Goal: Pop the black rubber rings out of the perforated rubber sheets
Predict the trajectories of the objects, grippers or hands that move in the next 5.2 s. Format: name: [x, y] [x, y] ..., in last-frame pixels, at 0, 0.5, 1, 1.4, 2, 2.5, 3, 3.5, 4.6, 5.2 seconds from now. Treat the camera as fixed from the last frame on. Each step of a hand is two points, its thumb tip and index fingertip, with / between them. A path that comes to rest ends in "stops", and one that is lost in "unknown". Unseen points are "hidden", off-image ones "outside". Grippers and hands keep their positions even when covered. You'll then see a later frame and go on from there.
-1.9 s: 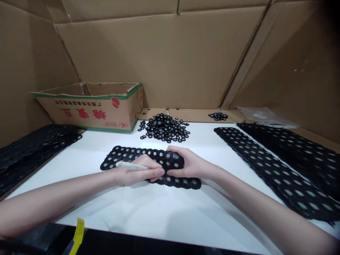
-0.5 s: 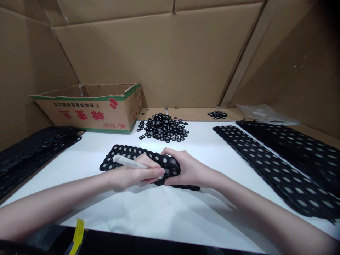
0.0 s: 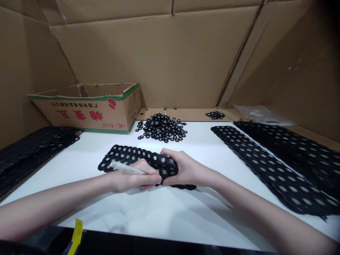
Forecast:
white pen-shaped tool: [131, 170] [130, 173] [136, 149] [139, 144] [139, 148] [140, 149] [135, 151] [139, 149] [132, 159] [136, 158]
left hand: [163, 179]/[144, 189] [162, 182]/[144, 192] [158, 150]/[148, 165] [158, 141]/[151, 155] [158, 146]/[148, 157] [160, 148]/[150, 161] [156, 148]/[154, 162] [161, 153]/[150, 165] [158, 158]/[148, 173] [161, 161]/[148, 173]
right hand: [164, 184]/[164, 165] [164, 183]/[163, 162] [172, 169]/[169, 154] [163, 150]/[164, 152] [165, 150]/[166, 152] [163, 153]/[165, 153] [161, 157]/[165, 152] [161, 157]/[165, 152] [163, 168]/[164, 151] [163, 168]/[165, 150]

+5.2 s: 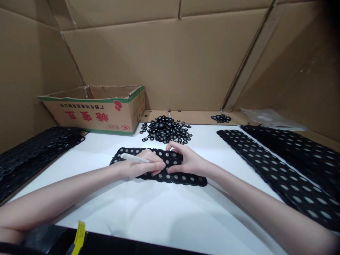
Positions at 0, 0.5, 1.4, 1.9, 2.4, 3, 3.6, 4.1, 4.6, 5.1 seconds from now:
black perforated rubber sheet: [159, 166] [159, 166] [160, 167] [161, 167] [161, 167] [160, 167] [160, 167] [164, 161] stops
white pen-shaped tool: [141, 160] [141, 160] [132, 170] [133, 179] [133, 187] [139, 184] [134, 184] [136, 146] [147, 145] [145, 149]
left hand: [166, 164]/[152, 176] [165, 167]/[151, 178] [160, 169]/[153, 185] [163, 177]/[155, 192] [162, 182]/[156, 193] [170, 180]/[153, 190] [165, 185]/[149, 195] [158, 143]/[152, 158] [164, 143]/[159, 156] [165, 145]/[157, 157]
right hand: [167, 171]/[170, 153] [168, 172]/[169, 155] [167, 184]/[167, 162] [167, 183]/[166, 161] [167, 183]/[166, 160] [166, 182]/[166, 161] [167, 183]/[162, 158] [170, 162]/[166, 146] [169, 150]/[169, 151] [169, 150]/[171, 151]

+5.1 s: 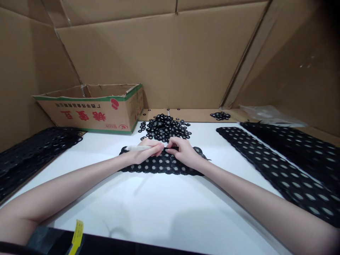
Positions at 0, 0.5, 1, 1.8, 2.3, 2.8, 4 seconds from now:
white pen-shaped tool: [143, 148] [145, 146] [147, 147] [141, 151] [143, 147] [143, 155] [140, 158]
left hand: [163, 144]/[155, 156] [164, 145]/[154, 156] [166, 149]/[154, 158] [164, 148]/[155, 162] [166, 148]/[151, 158] [166, 154]/[153, 165] [165, 157]/[153, 171]
right hand: [168, 149]/[170, 150] [168, 150]/[171, 150] [168, 150]/[171, 151] [168, 155]/[169, 150] [168, 155]/[168, 151] [167, 156]/[168, 151] [169, 163]/[163, 146]

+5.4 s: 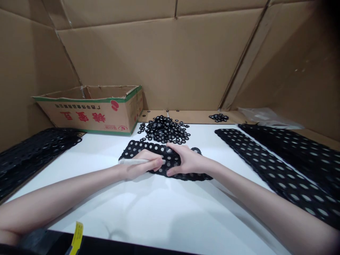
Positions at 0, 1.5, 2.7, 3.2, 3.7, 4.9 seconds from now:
white pen-shaped tool: [140, 161] [143, 154] [139, 154] [137, 141] [142, 143] [138, 147]
left hand: [163, 160]/[153, 172] [168, 163]/[150, 173] [160, 154]/[156, 171] [157, 138]/[155, 152] [159, 139]/[155, 152] [158, 143]/[151, 157]
right hand: [166, 175]/[162, 154] [167, 178]/[161, 145] [169, 173]/[163, 147] [166, 154]/[163, 147] [165, 147]/[166, 148] [164, 151]/[165, 147]

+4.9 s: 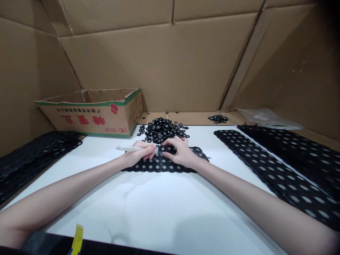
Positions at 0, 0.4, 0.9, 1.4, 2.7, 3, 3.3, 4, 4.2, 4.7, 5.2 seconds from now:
white pen-shaped tool: [137, 149] [139, 152] [140, 152] [138, 162] [140, 155] [135, 150] [137, 156] [136, 159] [137, 159] [137, 157] [140, 164]
left hand: [157, 145]/[150, 159] [159, 149]/[153, 162] [160, 150]/[149, 161] [161, 156]/[151, 165] [161, 153]/[154, 166] [152, 145]/[156, 158] [158, 155]/[155, 169] [158, 155]/[158, 170] [159, 156]/[157, 170] [160, 156]/[154, 171] [164, 162]/[152, 173]
right hand: [163, 153]/[164, 148] [165, 153]/[163, 149] [165, 154]/[163, 150] [165, 154]/[163, 149] [163, 160]/[163, 150] [163, 162]/[163, 152] [164, 162]/[163, 152] stops

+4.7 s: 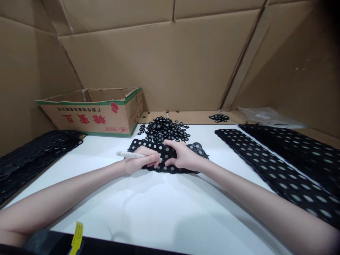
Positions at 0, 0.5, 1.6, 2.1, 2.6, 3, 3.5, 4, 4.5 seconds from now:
white pen-shaped tool: [138, 156] [140, 163] [134, 167] [137, 166] [138, 165] [140, 160] [139, 143] [141, 147] [142, 145]
left hand: [160, 155]/[154, 170] [164, 161]/[152, 172] [160, 164]/[152, 179] [162, 164]/[151, 178] [163, 166]/[151, 180] [164, 161]/[155, 177] [158, 138]/[154, 151] [159, 143]/[154, 154] [161, 145]/[151, 155]
right hand: [165, 163]/[160, 149] [165, 164]/[160, 149] [163, 172]/[158, 145] [163, 172]/[158, 143] unknown

